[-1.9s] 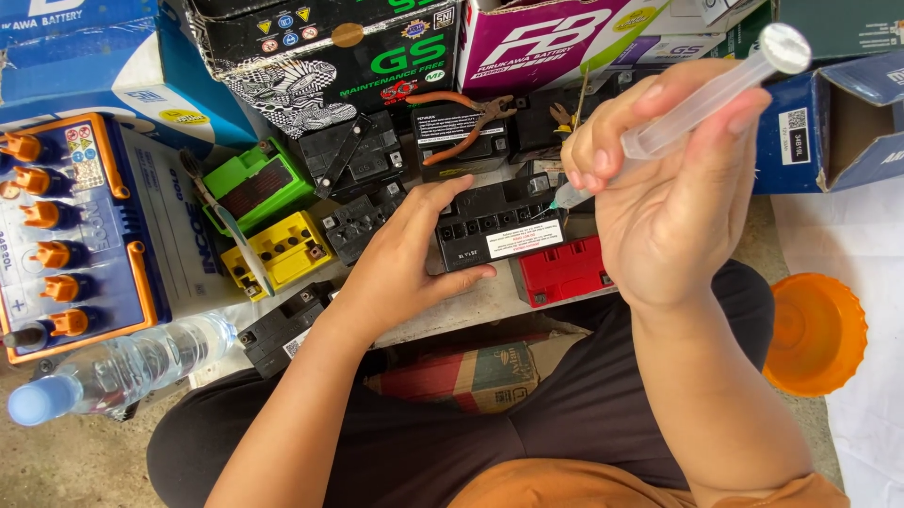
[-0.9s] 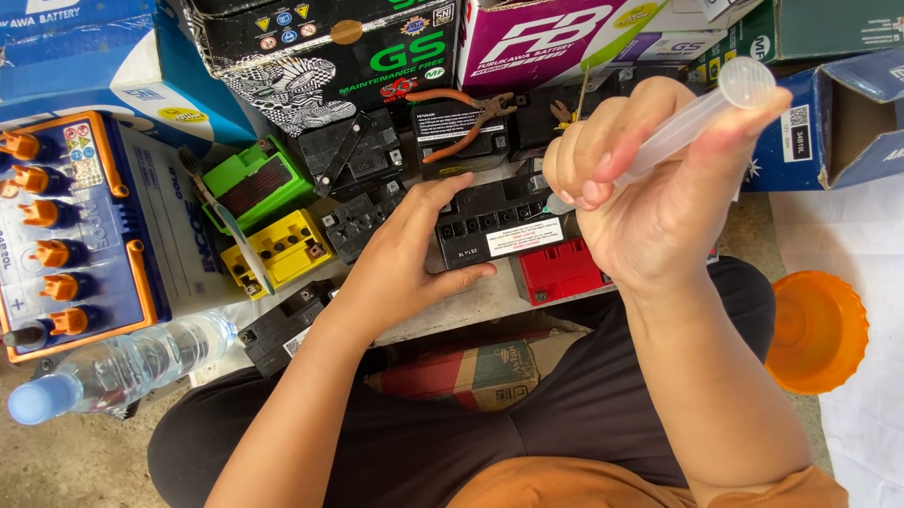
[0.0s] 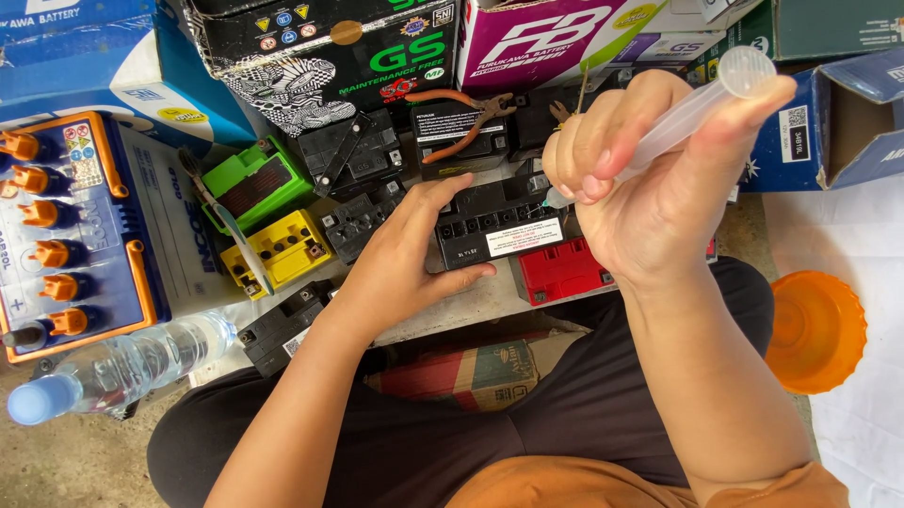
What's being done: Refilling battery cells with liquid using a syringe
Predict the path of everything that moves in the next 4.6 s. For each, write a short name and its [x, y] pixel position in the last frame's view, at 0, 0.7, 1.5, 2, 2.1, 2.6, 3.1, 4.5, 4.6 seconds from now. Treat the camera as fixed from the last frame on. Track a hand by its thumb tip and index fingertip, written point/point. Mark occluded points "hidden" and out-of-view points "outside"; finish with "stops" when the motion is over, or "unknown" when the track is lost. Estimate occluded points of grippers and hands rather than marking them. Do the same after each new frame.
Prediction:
clear plastic syringe with green needle hub: [643, 150] [639, 138] [638, 138] [646, 151] [646, 155] [639, 144] [725, 128] [617, 118] [608, 124]
left hand: [483, 275]/[468, 180] [484, 276]/[469, 183] [487, 279]/[472, 183] [487, 277]/[472, 183] [486, 278]/[471, 182] [486, 279]/[471, 183] [482, 283]/[464, 176] [509, 218]/[523, 156] [533, 208]/[550, 149]
right hand: [784, 119]/[627, 179] [788, 90]/[619, 173] [796, 88]/[622, 175] [807, 117]/[623, 194] [803, 123]/[623, 196] [780, 111]/[606, 180] [835, 98]/[747, 74] [649, 108]/[600, 96] [631, 110]/[587, 99]

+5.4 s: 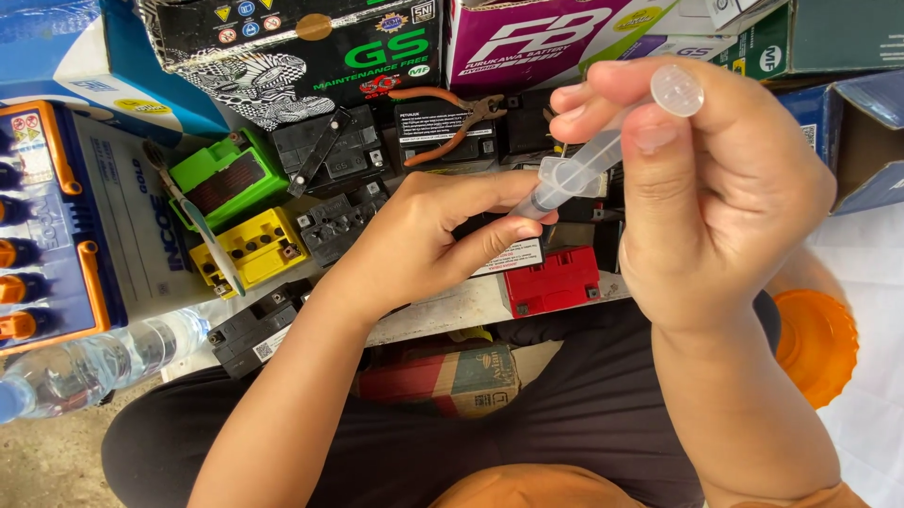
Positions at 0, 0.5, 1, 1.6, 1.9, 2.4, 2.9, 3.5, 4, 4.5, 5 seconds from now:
clear plastic syringe with green needle hub: [576, 172] [580, 173] [609, 183] [634, 172] [634, 173] [639, 176] [648, 179] [660, 187] [649, 192] [654, 200] [642, 194]
left hand: [530, 233]/[547, 191] [530, 235]/[546, 190] [543, 240]/[568, 189] [556, 230]/[589, 179] [556, 234]/[586, 185] [555, 237]/[585, 185] [559, 235]/[587, 187] [561, 240]/[594, 189] [555, 246]/[583, 199] stops
right hand: [635, 113]/[620, 79] [645, 106]/[626, 75] [739, 125]/[710, 80] [779, 115]/[734, 64] [809, 106]/[753, 59] [815, 112]/[810, 56] [836, 107]/[802, 59] [874, 133]/[821, 76] [860, 132]/[810, 81] [874, 151]/[811, 89] [830, 122]/[790, 70]

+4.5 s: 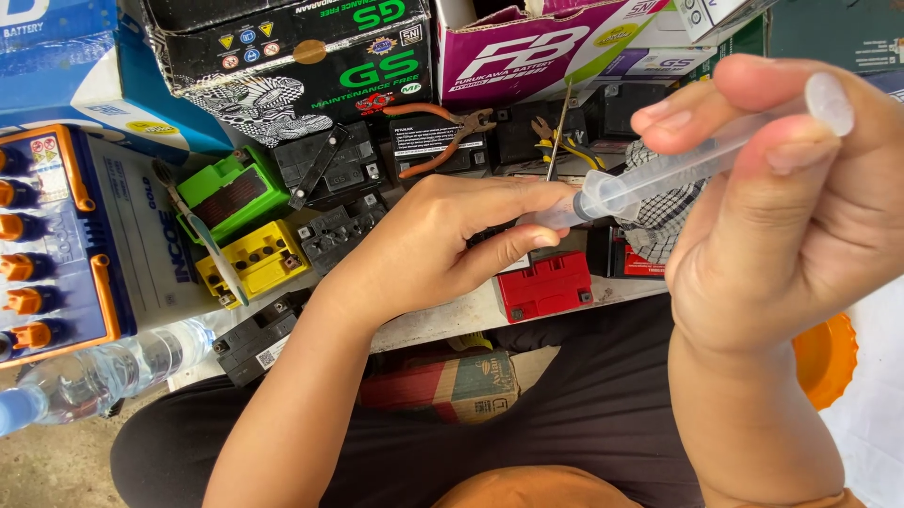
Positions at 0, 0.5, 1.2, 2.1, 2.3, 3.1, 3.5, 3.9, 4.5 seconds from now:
clear plastic syringe with green needle hub: [621, 190] [611, 186] [608, 176] [704, 199] [704, 214] [634, 224] [604, 227] [594, 236] [594, 235]
left hand: [541, 243]/[567, 197] [537, 240]/[562, 196] [535, 240]/[557, 193] [446, 309]/[408, 192] [444, 310]/[413, 195] [446, 311]/[414, 200] stops
right hand: [800, 135]/[751, 83] [763, 110]/[731, 67] [573, 212]/[599, 108] [661, 219]/[824, 96] [652, 229]/[821, 131] [586, 232]/[809, 216] [568, 222]/[816, 229] [566, 227]/[791, 259] [566, 231]/[766, 217]

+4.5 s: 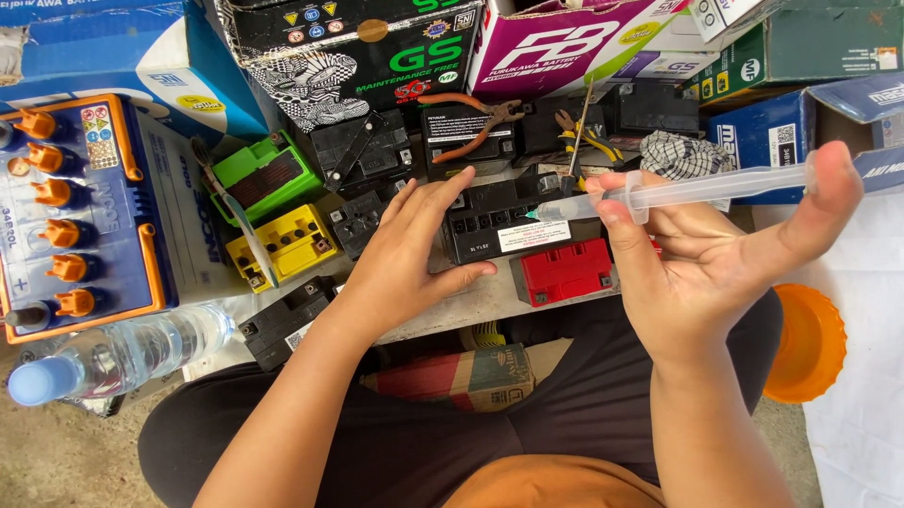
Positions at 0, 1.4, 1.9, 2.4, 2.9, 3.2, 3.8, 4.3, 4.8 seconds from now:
clear plastic syringe with green needle hub: [647, 196] [642, 198] [636, 200] [635, 202] [627, 207] [621, 208] [618, 207] [615, 208] [608, 209]
right hand: [614, 199]/[817, 165] [612, 198]/[774, 159] [609, 207]/[738, 157] [607, 210]/[730, 167] [601, 214]/[742, 186] [597, 213]/[721, 199] [597, 212]/[711, 200] [593, 215]/[703, 202] [590, 222]/[679, 205]

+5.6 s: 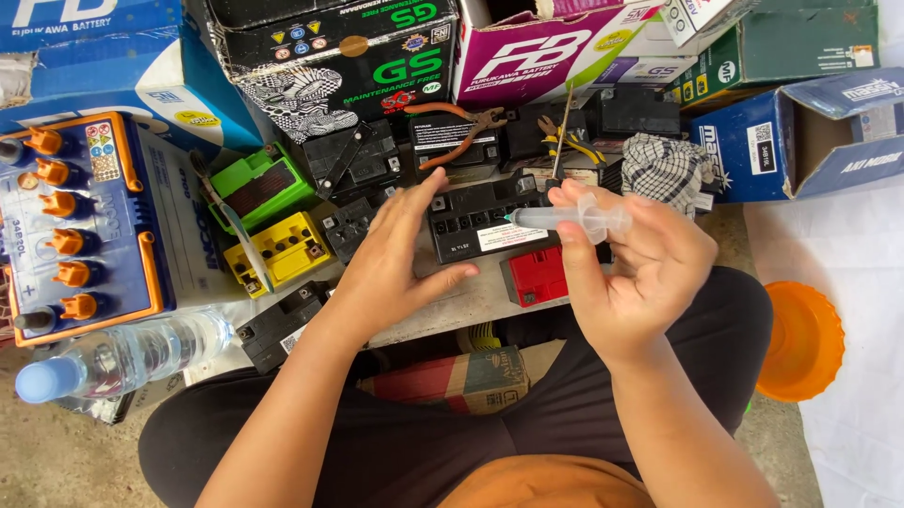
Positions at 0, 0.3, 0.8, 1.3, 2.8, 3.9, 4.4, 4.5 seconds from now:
clear plastic syringe with green needle hub: [572, 219] [711, 279] [821, 356] [885, 370] [760, 340] [762, 342] [752, 346] [751, 346]
left hand: [471, 275]/[439, 178] [489, 277]/[433, 176] [776, 428]/[816, 381] [849, 393]/[865, 390] [762, 371]/[749, 357] [784, 373]/[754, 361] [780, 375]/[748, 364] [778, 376]/[748, 365]
right hand: [563, 229]/[636, 212] [703, 299]/[853, 307] [766, 371]/[839, 377] [836, 375]/[893, 361] [746, 338]/[718, 340] stops

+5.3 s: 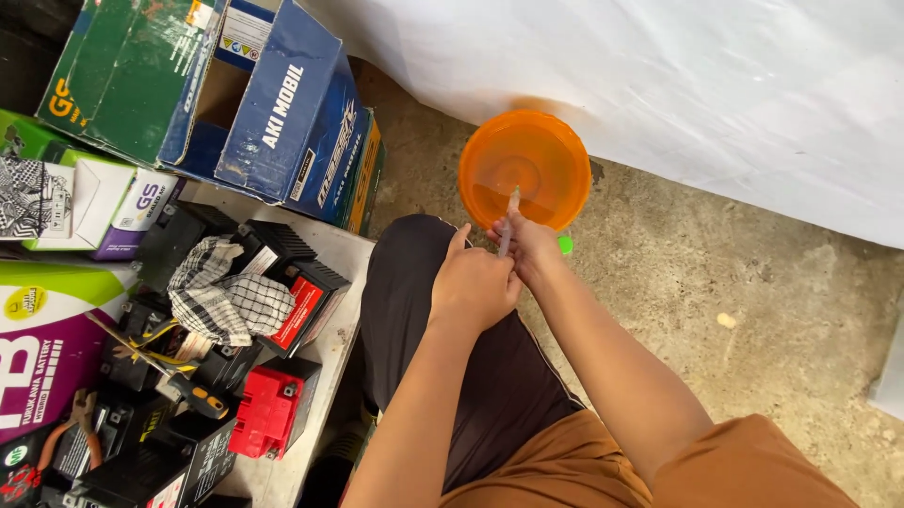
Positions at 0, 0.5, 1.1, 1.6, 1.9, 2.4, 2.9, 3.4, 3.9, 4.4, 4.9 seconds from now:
clear plastic syringe with green needle hub: [507, 230] [510, 226] [513, 222] [515, 218] [513, 218] [512, 219] [515, 221] [516, 221] [512, 224] [508, 247] [492, 273]
left hand: [505, 273]/[496, 278] [506, 272]/[499, 275] [509, 271]/[502, 273] [511, 274]/[505, 274] [509, 274]/[505, 272] [510, 276]/[505, 274] [511, 276]/[506, 275] [512, 277]/[506, 276] [511, 279]/[505, 278] [480, 311]/[491, 297] [467, 343]/[475, 329]
right hand: [515, 206]/[508, 219] [519, 202]/[510, 216] [522, 194]/[513, 206] [526, 187]/[515, 202] [524, 189]/[513, 202] [524, 191]/[515, 204] [527, 191]/[516, 204] [529, 192]/[518, 205] [523, 195]/[510, 210] [520, 220]/[512, 237] [506, 258]/[496, 251]

